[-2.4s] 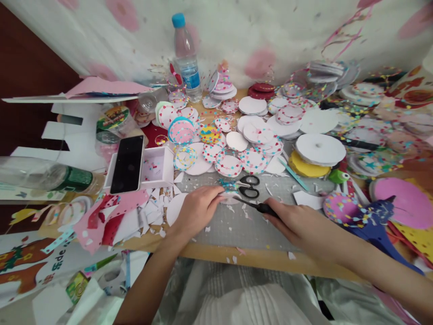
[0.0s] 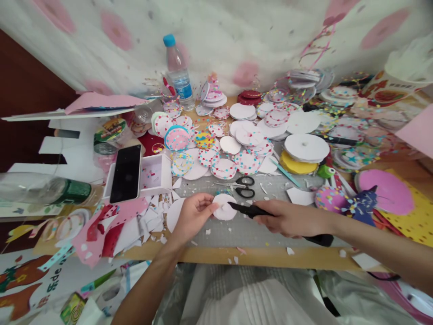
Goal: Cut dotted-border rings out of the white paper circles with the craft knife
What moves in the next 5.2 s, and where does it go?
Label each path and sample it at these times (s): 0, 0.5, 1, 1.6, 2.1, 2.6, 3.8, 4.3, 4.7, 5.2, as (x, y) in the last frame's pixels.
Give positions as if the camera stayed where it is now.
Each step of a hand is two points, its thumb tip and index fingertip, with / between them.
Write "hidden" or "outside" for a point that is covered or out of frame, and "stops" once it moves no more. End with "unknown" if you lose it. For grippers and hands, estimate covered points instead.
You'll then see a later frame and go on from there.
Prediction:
black craft knife: (265, 214) (269, 219) (299, 220) (272, 205) (279, 212) stops
white paper circle with blue dotted border: (224, 207) (226, 211) (171, 199) (206, 212) (224, 214) (225, 225) (227, 220) (226, 225) (218, 219) (222, 221)
left hand: (221, 205)/(217, 202) (220, 210)/(215, 210) (173, 206)/(167, 204) (202, 215)/(197, 221) (221, 219)/(222, 226) (223, 226)/(222, 240) (226, 238)/(232, 230) (231, 250)/(232, 237) (208, 228)/(211, 238) (217, 237)/(222, 243)
right hand: (254, 220)/(258, 224) (262, 225)/(261, 230) (290, 223)/(284, 214) (270, 208)/(268, 194) (225, 216)/(233, 221) (228, 220)/(232, 227) (231, 231)/(232, 239) (230, 240)/(227, 245) (232, 227)/(230, 234) (217, 231)/(232, 233)

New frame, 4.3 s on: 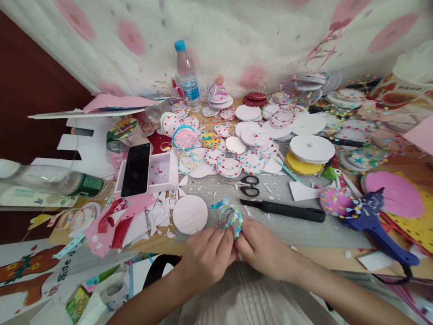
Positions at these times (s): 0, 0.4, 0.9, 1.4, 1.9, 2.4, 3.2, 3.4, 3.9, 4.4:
white paper circle with blue dotted border: (231, 219) (224, 214) (227, 216) (225, 218) (225, 218) (224, 226) (219, 221) (223, 219) (234, 227) (219, 222)
left hand: (236, 243)/(237, 231) (215, 221)/(217, 231) (223, 231)/(227, 236) (221, 236)/(226, 243) (222, 237)/(220, 249) (221, 228)/(221, 236) (214, 222)/(220, 220) (217, 223)/(223, 222) (221, 248)/(224, 214) (229, 243)/(211, 199)
right hand: (235, 235)/(232, 239) (237, 222)/(235, 229) (223, 225)/(237, 227) (229, 229)/(234, 229) (235, 229)/(234, 230) (240, 231)/(234, 238) (227, 231)/(227, 226) (223, 227)/(241, 224) (244, 227)/(243, 235) (235, 226)/(228, 222)

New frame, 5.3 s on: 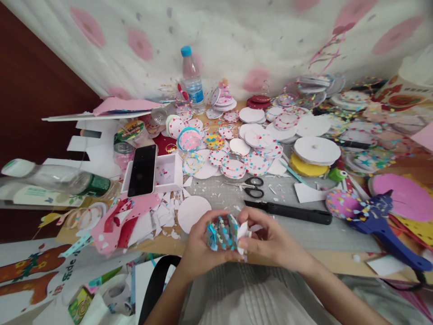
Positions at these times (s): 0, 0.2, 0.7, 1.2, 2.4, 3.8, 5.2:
white paper circle with blue dotted border: (228, 235) (230, 236) (229, 240) (219, 229) (242, 231) (238, 234) (222, 216)
left hand: (241, 255)/(228, 214) (226, 251)/(231, 216) (231, 230)/(233, 222) (221, 230)/(220, 223) (246, 256)/(247, 251) (242, 228)/(234, 236) (224, 225)/(223, 227)
right hand: (237, 240)/(242, 229) (238, 236)/(250, 240) (233, 234)/(237, 243) (235, 225)/(234, 225) (256, 238)/(246, 232) (242, 228)/(246, 238) (268, 215)/(267, 212)

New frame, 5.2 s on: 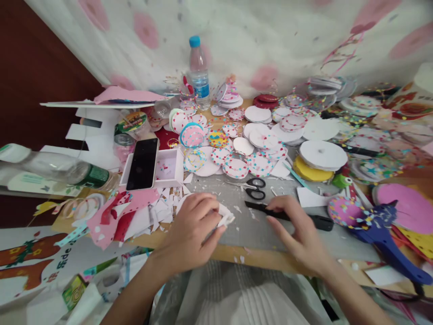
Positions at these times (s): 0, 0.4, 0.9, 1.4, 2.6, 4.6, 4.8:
black craft knife: (288, 215) (285, 212) (262, 236) (256, 234) (251, 230) hidden (295, 214)
white paper circle with blue dotted border: (223, 216) (224, 214) (225, 213) (227, 211) (227, 208) (169, 194) (186, 210)
left hand: (223, 225)/(223, 227) (230, 217)/(229, 215) (231, 215)/(236, 211) (231, 216)/(233, 215) (232, 213)/(235, 212) (175, 199)/(175, 195) (177, 206)/(176, 203)
right hand: (269, 218)/(268, 214) (285, 219)/(284, 209) (262, 240)/(256, 240) (257, 238)/(253, 242) (251, 236)/(249, 240) unknown

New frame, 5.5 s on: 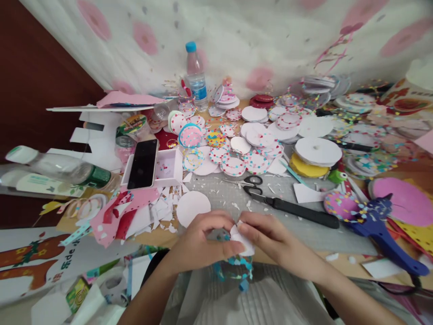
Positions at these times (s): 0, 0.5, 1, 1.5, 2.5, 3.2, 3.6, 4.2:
white paper circle with blue dotted border: (239, 247) (240, 249) (238, 248) (237, 239) (227, 204) (214, 202) (213, 214) (202, 199)
small white paper scrap: hidden hidden hidden hidden hidden hidden (221, 214) (239, 210)
left hand: (244, 242)/(239, 244) (246, 239)/(242, 244) (242, 234)/(237, 246) (237, 224)/(230, 239) (227, 218)/(234, 213) (212, 204)/(220, 204) (205, 193)/(214, 198) (194, 186)/(194, 180)
right hand: (238, 225)/(249, 241) (236, 229)/(256, 243) (239, 225)/(247, 243) (239, 218)/(247, 235) (234, 207)/(238, 227) (220, 202)/(223, 219) (217, 214)/(222, 227) (237, 210)/(233, 212)

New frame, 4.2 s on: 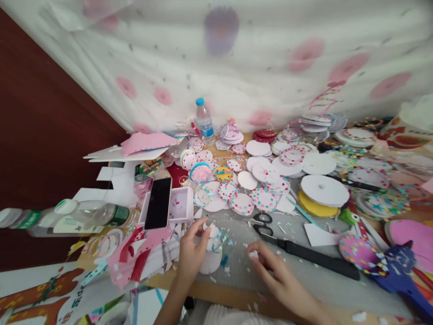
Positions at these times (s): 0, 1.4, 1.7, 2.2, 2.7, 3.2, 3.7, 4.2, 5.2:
white paper circle with blue dotted border: (215, 238) (223, 226) stops
small white paper scrap: (254, 255) (255, 263) (258, 260) (263, 256) (257, 246) (261, 249) (261, 266) (258, 261) (266, 269)
left hand: (208, 228)/(207, 220) (239, 283)/(240, 287) (261, 275)/(253, 284) (259, 258)/(258, 258) (255, 244)/(256, 249) (259, 244)/(257, 262) (259, 260)/(259, 278) (264, 265)/(252, 268) (272, 276)/(259, 282)
right hand: (252, 257)/(248, 257) (258, 272)/(250, 260) (258, 278)/(246, 265) (264, 256)/(273, 270) (261, 241)/(268, 262) (262, 255)/(262, 267) (269, 246)/(281, 269) (296, 282)/(293, 283) (265, 260)/(274, 280)

